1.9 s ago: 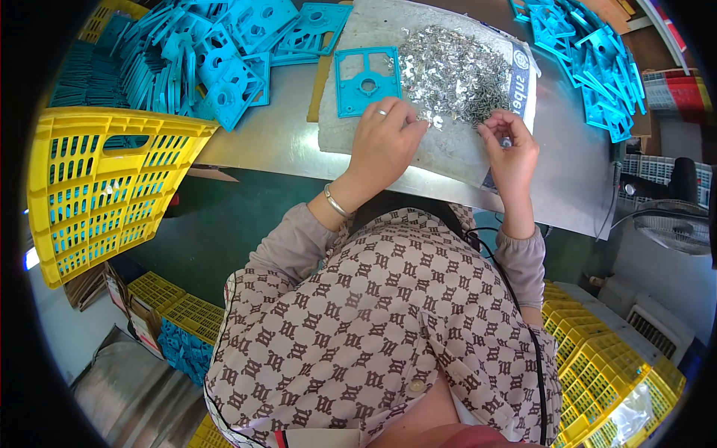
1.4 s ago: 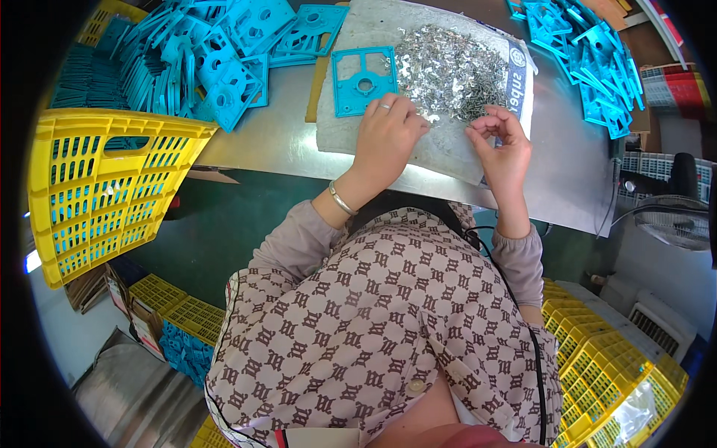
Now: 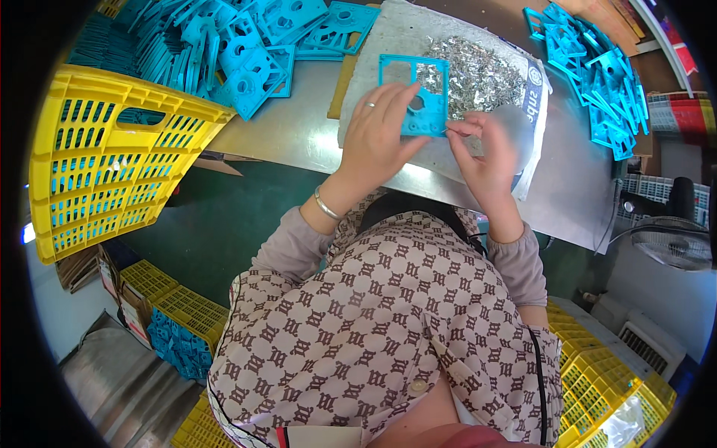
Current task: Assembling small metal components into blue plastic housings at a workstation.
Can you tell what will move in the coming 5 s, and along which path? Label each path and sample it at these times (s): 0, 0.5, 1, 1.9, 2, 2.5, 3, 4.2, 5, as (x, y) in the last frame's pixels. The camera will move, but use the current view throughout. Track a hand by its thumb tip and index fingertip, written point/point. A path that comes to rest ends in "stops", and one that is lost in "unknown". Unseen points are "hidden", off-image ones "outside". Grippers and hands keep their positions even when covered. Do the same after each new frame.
blue plastic housing: (413, 95) (411, 95) (384, 88) (383, 89) stops
small metal fastener: (446, 131) (439, 127) hidden hidden hidden (410, 112) (411, 113) (409, 111) hidden
small metal fastener: hidden hidden hidden (487, 129) (481, 132) (459, 138) (451, 134) (390, 114) (389, 113)
left hand: (423, 138)/(417, 85) (426, 138)/(420, 84) (421, 128)/(428, 113) (428, 133)/(435, 128) (432, 134)/(441, 128) (450, 143)/(456, 130) (398, 117)/(387, 79) (406, 121)/(388, 81) (456, 125)/(459, 124)
right hand: (450, 131)/(467, 117) (470, 139)/(475, 123) (506, 125)/(507, 124) (491, 134)/(492, 130) (485, 135)/(487, 129) (466, 143)/(482, 121) (455, 140)/(472, 115) (504, 127)/(505, 126) (491, 156)/(491, 159)

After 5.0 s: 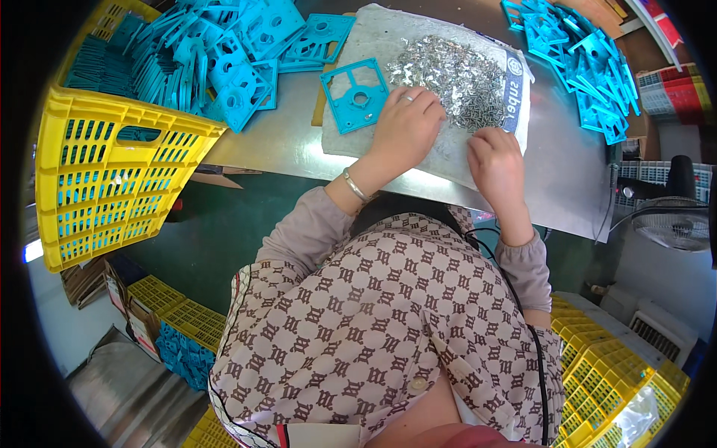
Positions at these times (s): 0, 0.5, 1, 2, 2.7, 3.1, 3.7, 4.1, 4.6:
blue plastic housing: (357, 95) (357, 95) (357, 95) (395, 110) (381, 24) stops
blue plastic housing: (319, 38) (319, 38) (319, 38) (319, 38) (319, 38) (328, 38) (319, 21) (353, 97) (354, 94)
small metal fastener: hidden (452, 125) (443, 132) (397, 150) hidden hidden hidden hidden hidden
left hand: (436, 122)/(439, 121) (444, 132)/(445, 116) (434, 137)/(432, 113) (417, 141)/(404, 88) (396, 47)/(380, 7) (338, 26)/(325, 26) (307, 26)/(311, 12) (355, 112)/(370, 100) (387, 132)/(401, 125)
right hand: (475, 150)/(475, 152) (457, 133)/(458, 124) (449, 135)/(462, 110) (412, 157)/(406, 143) (453, 143)/(456, 124) (471, 141)/(478, 121) (490, 123)/(491, 111) (487, 119)/(488, 121) (489, 129)/(493, 128)

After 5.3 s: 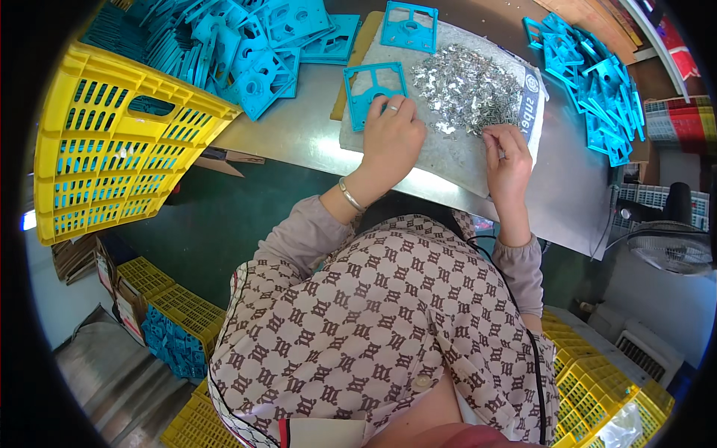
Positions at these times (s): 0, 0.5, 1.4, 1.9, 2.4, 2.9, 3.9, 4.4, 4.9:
blue plastic housing: (376, 95) (376, 95) (376, 95) (376, 95) (376, 95) (406, 106) (375, 93) stops
small metal fastener: (483, 133) (465, 134) (454, 137) (444, 142) (451, 136) (437, 134) (401, 112) stops
left hand: (418, 129)/(414, 131) (423, 129)/(422, 130) (447, 143)/(449, 136) (440, 146)/(440, 137) (394, 125)/(388, 92) (422, 150)/(416, 94) (395, 124)/(387, 88) (418, 137)/(423, 134) (434, 135)/(438, 130)
right hand: (487, 135)/(489, 131) (467, 138)/(468, 133) (458, 140)/(477, 117) (451, 149)/(464, 122) (456, 141)/(472, 119) (445, 135)/(454, 126) (494, 135)/(496, 127) (485, 154)/(485, 155) (456, 143)/(452, 135)

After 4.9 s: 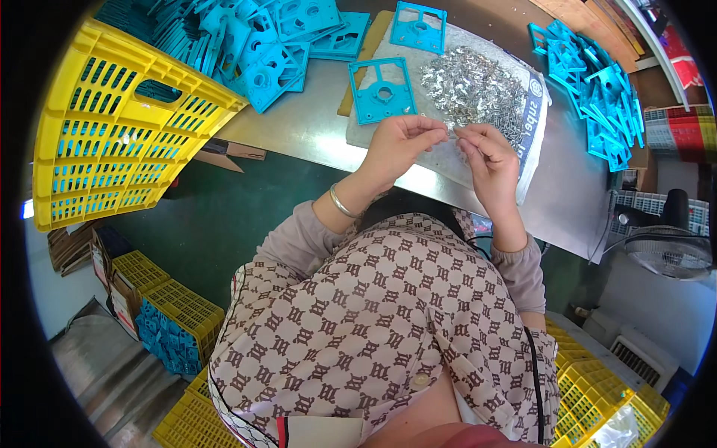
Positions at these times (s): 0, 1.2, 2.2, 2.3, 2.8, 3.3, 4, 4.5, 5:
blue plastic housing: (382, 91) (392, 93) (408, 102) (389, 88) (380, 85) (380, 85) (380, 85) (380, 85) (422, 100)
small metal fastener: (407, 111) (416, 116) (437, 128) (416, 111) hidden hidden hidden hidden hidden
small metal fastener: (455, 132) (438, 128) (418, 130) (398, 113) (392, 109) (386, 106) (386, 106) hidden hidden
small metal fastener: hidden hidden hidden hidden hidden (476, 129) (468, 127) (452, 129) (424, 134)
left hand: (441, 134)/(445, 129) (406, 126)/(392, 83) (424, 137)/(408, 80) (411, 125)/(392, 75) (421, 120)/(426, 113) (443, 122)/(446, 116) (458, 129)/(462, 124) (437, 132)/(428, 106) (431, 137)/(420, 84)
right hand: (462, 143)/(459, 134) (444, 131)/(463, 112) (460, 144)/(460, 125) (501, 125)/(503, 111) (507, 130)/(507, 135) (481, 132)/(481, 127) (472, 132)/(487, 114) (459, 135)/(477, 112) (431, 134)/(442, 116)

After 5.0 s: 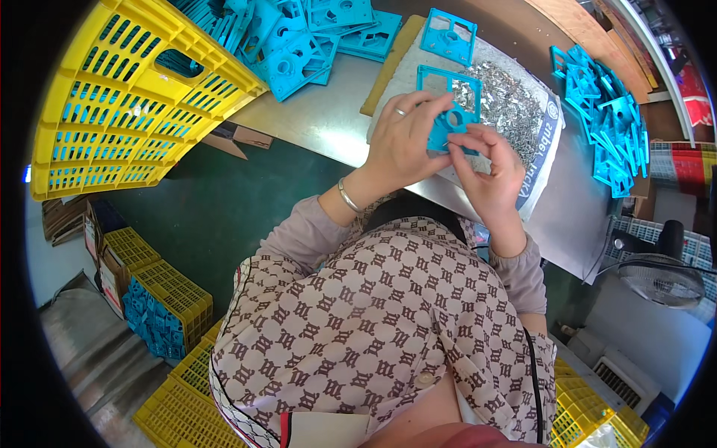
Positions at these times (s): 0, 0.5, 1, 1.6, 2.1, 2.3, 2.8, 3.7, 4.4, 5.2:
blue plastic housing: (449, 110) (457, 113) (498, 52) (449, 33) stops
blue plastic housing: (371, 34) (371, 34) (371, 34) (371, 34) (371, 34) (374, 33) (368, 15) (413, 103) stops
left hand: (451, 147)/(450, 95) (453, 143)/(463, 99) (502, 81)/(500, 35) (450, 57)/(443, 14) (443, 47)/(438, 17) (379, 38)/(382, 26) (362, 27)/(359, 22) (434, 88)/(435, 80) (458, 159)/(459, 151) (455, 159)/(458, 129)
right hand: (454, 145)/(468, 129) (452, 174)/(450, 153) (504, 161)/(517, 142) (510, 165)/(522, 149) (507, 164)/(518, 147) (508, 164)/(517, 148) (512, 164)/(521, 150) (516, 159)/(519, 154) (487, 162)/(489, 155) (477, 167)/(493, 147)

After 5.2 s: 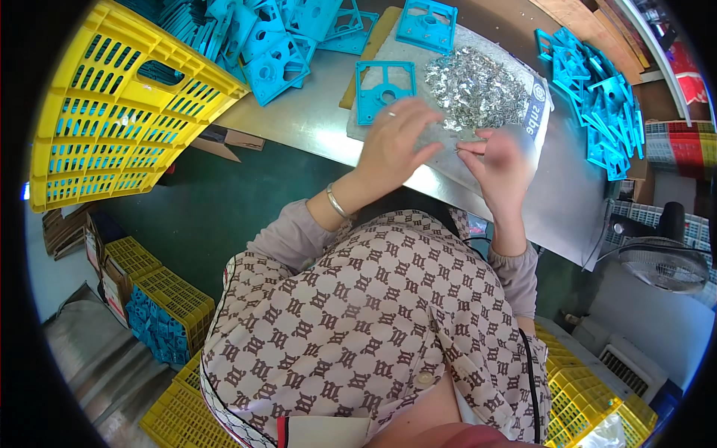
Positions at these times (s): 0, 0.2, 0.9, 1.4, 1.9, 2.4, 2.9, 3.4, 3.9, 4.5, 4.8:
blue plastic housing: (387, 93) (386, 93) (421, 108) (398, 98) (397, 98) (397, 98) (397, 98) (397, 98) (398, 97) (436, 112) (432, 110)
small metal fastener: (456, 148) (457, 139) (449, 138) (421, 120) hidden hidden hidden hidden (421, 120) hidden hidden
small metal fastener: hidden hidden hidden hidden (500, 143) (483, 143) (480, 144) (479, 146) (478, 140) (443, 147) hidden
left hand: (437, 147)/(437, 115) (397, 124)/(387, 85) (429, 149)/(431, 102) (422, 132)/(422, 100) (454, 137)/(457, 135) (466, 137)/(461, 130) (473, 144)/(467, 139) (472, 149)/(464, 141) (419, 131)/(404, 86) (442, 152)/(442, 92) (440, 149)/(439, 91)
right hand: (461, 153)/(475, 132) (460, 145)/(477, 127) (456, 153)/(455, 144) (502, 144)/(503, 139) (505, 145)/(509, 144) (485, 145)/(488, 135) (482, 149)/(484, 140) (484, 151)/(496, 133) (482, 143)/(499, 130) (446, 152)/(457, 145) (455, 157)/(457, 146)

